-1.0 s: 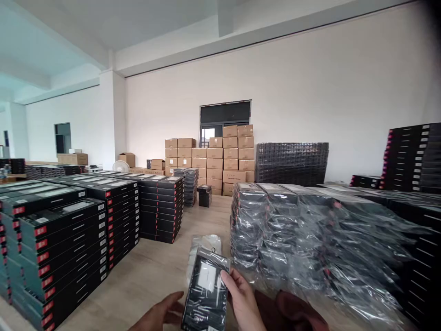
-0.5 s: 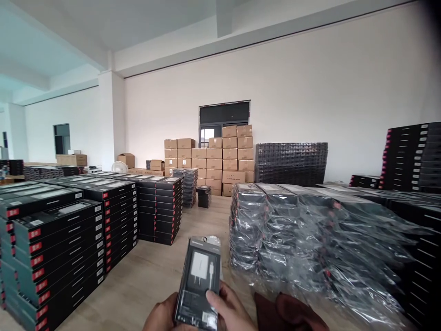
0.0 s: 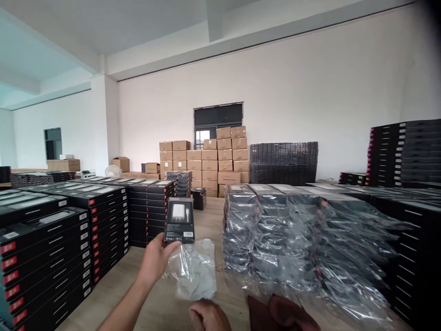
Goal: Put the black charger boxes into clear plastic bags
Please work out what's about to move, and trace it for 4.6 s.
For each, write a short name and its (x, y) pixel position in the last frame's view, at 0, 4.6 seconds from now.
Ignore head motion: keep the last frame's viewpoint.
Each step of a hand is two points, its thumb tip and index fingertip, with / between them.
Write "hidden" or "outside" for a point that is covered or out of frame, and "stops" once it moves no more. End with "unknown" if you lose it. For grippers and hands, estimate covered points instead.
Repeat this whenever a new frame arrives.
black charger box: (179, 222) (210, 245)
clear plastic bag: (181, 234) (210, 249)
left hand: (178, 242)/(177, 238) (173, 260)/(195, 276)

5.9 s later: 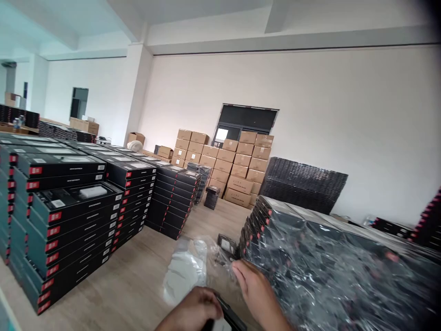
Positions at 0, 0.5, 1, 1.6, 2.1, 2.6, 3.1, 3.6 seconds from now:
black charger box: (226, 319) outside outside outside outside outside outside outside
clear plastic bag: (210, 262) (228, 292) (229, 295) (232, 297) (230, 314) (223, 312) (226, 309) (216, 307)
left hand: (224, 312)/(224, 318) (227, 310)/(218, 314) (228, 314)/(216, 318) (223, 315)/(218, 320) outside/(204, 303) outside/(193, 312) outside/(202, 315) (200, 318)/(198, 298)
right hand: (233, 265)/(229, 275) (237, 314)/(234, 306) (231, 319)/(233, 327) (254, 318)/(249, 311) (244, 311)/(242, 317) (226, 323)/(224, 329) (229, 325)/outside (235, 326)/outside

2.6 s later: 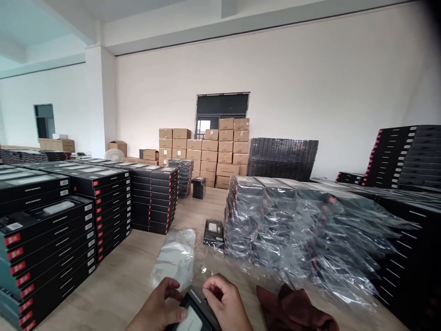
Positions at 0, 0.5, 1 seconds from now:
black charger box: (193, 316) (189, 313) (190, 308)
left hand: (183, 315)/(180, 289) (185, 302)/(186, 289) (182, 291)/(184, 276)
right hand: (206, 288)/(204, 293) (207, 288)/(202, 295) (216, 289)/(214, 295)

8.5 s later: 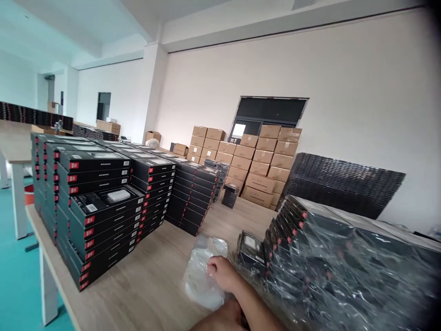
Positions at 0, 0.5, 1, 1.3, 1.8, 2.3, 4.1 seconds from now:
clear plastic bag: (207, 269) (247, 282) (258, 301) (250, 296) (256, 298) (257, 301) outside
left hand: outside/(263, 323) (245, 289)/(253, 316) (260, 325)/(252, 326) (261, 326)/(244, 325) outside (256, 321)/(243, 328) unknown
right hand: (212, 267)/(209, 275) (271, 294)/(268, 306) (277, 321)/(270, 329) outside (273, 328)/outside outside/(266, 323) outside

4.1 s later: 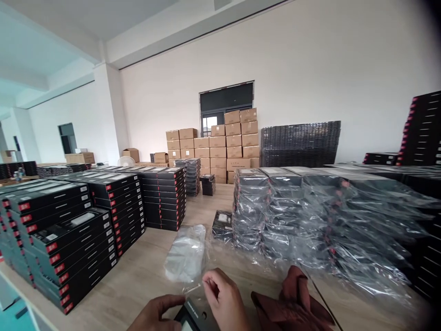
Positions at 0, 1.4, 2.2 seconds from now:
black charger box: hidden (182, 306) (190, 282)
clear plastic bag: (198, 299) (190, 281) (190, 269)
right hand: (208, 281)/(203, 288) (212, 291)/(207, 296) (206, 268)/(210, 277)

